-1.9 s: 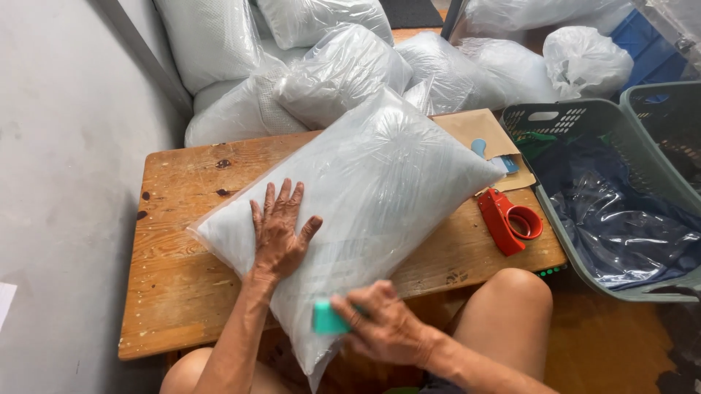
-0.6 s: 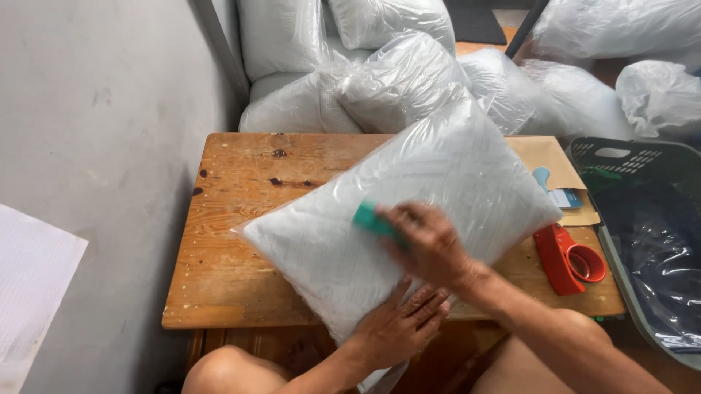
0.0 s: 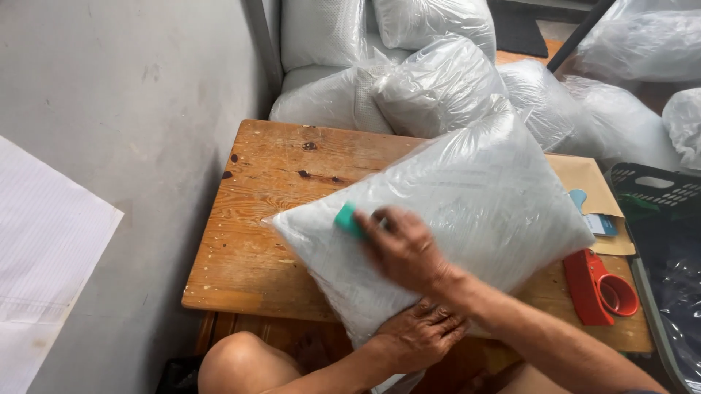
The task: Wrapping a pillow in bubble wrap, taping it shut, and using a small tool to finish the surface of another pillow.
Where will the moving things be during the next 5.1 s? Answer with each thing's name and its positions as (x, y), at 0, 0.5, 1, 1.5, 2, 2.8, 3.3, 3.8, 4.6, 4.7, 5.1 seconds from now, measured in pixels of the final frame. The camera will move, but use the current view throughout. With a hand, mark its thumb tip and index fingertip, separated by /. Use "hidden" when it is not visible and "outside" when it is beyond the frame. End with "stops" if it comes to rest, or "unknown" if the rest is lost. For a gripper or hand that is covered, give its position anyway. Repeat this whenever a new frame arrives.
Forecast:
white pillow in clear plastic: (438, 230) (437, 229) (432, 232) (443, 225) (434, 229) (392, 239) (398, 231) (405, 231) stops
small green brush: (354, 221) (301, 245) (442, 137) (239, 259) (518, 154) (502, 197) (493, 201) (439, 245) (468, 246) (508, 228) (480, 251)
left hand: (452, 337)/(472, 317) (449, 337)/(469, 323) (449, 351)/(473, 328) (457, 339)/(468, 325) (448, 327)/(469, 317) (392, 245)/(343, 179) (430, 260)/(411, 196) (427, 259)/(406, 194) (428, 255)/(407, 192) stops
right hand: (372, 227)/(360, 205) (319, 250)/(318, 242) (441, 141)/(455, 131) (251, 261)/(248, 248) (515, 168)/(521, 148) (496, 214)/(510, 188) (495, 205)/(495, 197) (446, 260)/(445, 231) (469, 264)/(471, 236) (499, 245)/(509, 220) (479, 273)/(486, 243)

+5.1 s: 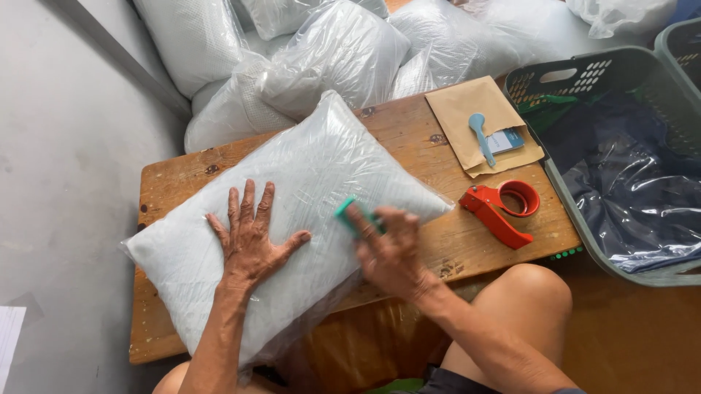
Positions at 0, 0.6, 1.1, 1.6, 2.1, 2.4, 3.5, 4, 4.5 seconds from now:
white pillow in clear plastic: (280, 224) (277, 221) (278, 223) (280, 219) (277, 222) (272, 219) (264, 227) (268, 232) (269, 231)
small green brush: (355, 216) (337, 272) (376, 217) (436, 189) (394, 159) (347, 158) (334, 110) (320, 98) (329, 97)
left hand: (310, 234)/(272, 183) (305, 231)/(269, 179) (307, 230)/(270, 180) (310, 232)/(274, 181) (331, 231)/(286, 173) (333, 235)/(291, 177) (336, 234)/(287, 178) (338, 238)/(286, 180) (339, 240)/(287, 181)
right hand: (364, 235)/(355, 207) (344, 277)/(333, 266) (386, 239)/(382, 208) (435, 199)/(438, 175) (393, 177)/(392, 154) (352, 180)/(341, 150) (333, 110)/(331, 96) (318, 101)/(312, 99) (331, 101)/(327, 101)

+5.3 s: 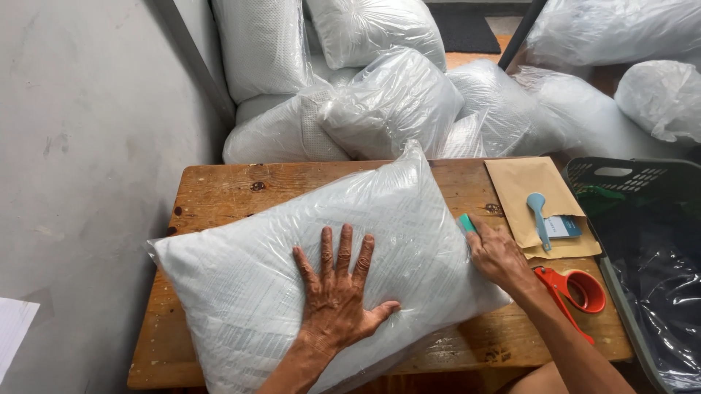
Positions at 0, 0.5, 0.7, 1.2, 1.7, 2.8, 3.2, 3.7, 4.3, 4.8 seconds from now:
small green brush: (469, 227) (388, 147) (324, 185) (414, 163) (374, 168) (419, 175) (433, 193) (445, 215) (448, 223) (400, 299)
left hand: (400, 308)/(371, 236) (403, 309)/(370, 238) (399, 310)/(366, 242) (402, 305)/(368, 236) (402, 308)/(369, 238) (402, 305)/(368, 236) (402, 307)/(369, 236) (401, 306)/(369, 236) (403, 321)/(367, 236) (396, 325)/(366, 235)
right hand: (470, 226)/(466, 211) (391, 149)/(392, 150) (319, 190)/(321, 197) (418, 165)/(419, 150) (385, 174)/(377, 158) (420, 181)/(420, 170) (429, 212)/(438, 188) (444, 218)/(442, 210) (447, 243)/(449, 225) (406, 307)/(403, 282)

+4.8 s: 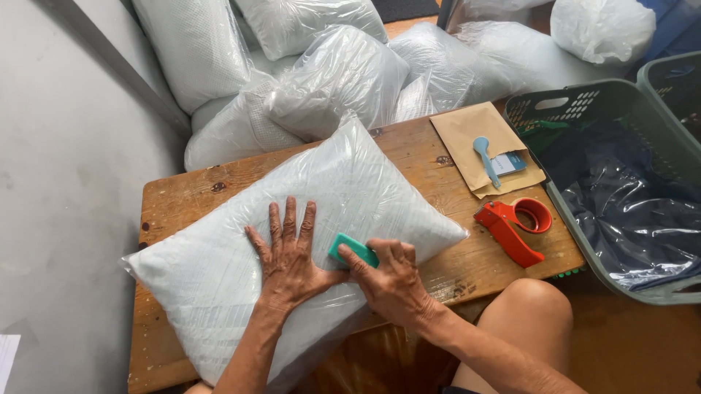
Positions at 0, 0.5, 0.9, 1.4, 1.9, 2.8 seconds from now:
small green brush: (353, 252) (413, 208) (440, 212) (453, 220) (392, 267) (381, 283)
left hand: (357, 277)/(311, 201) (360, 276)/(313, 203) (359, 276)/(315, 203) (358, 276)/(313, 203) (349, 264)/(311, 204) (332, 242)/(307, 199)
right hand: (360, 258)/(351, 235) (410, 227)/(412, 200) (439, 222)/(441, 205) (456, 225)/(456, 210) (396, 277)/(405, 246) (385, 302)/(386, 279)

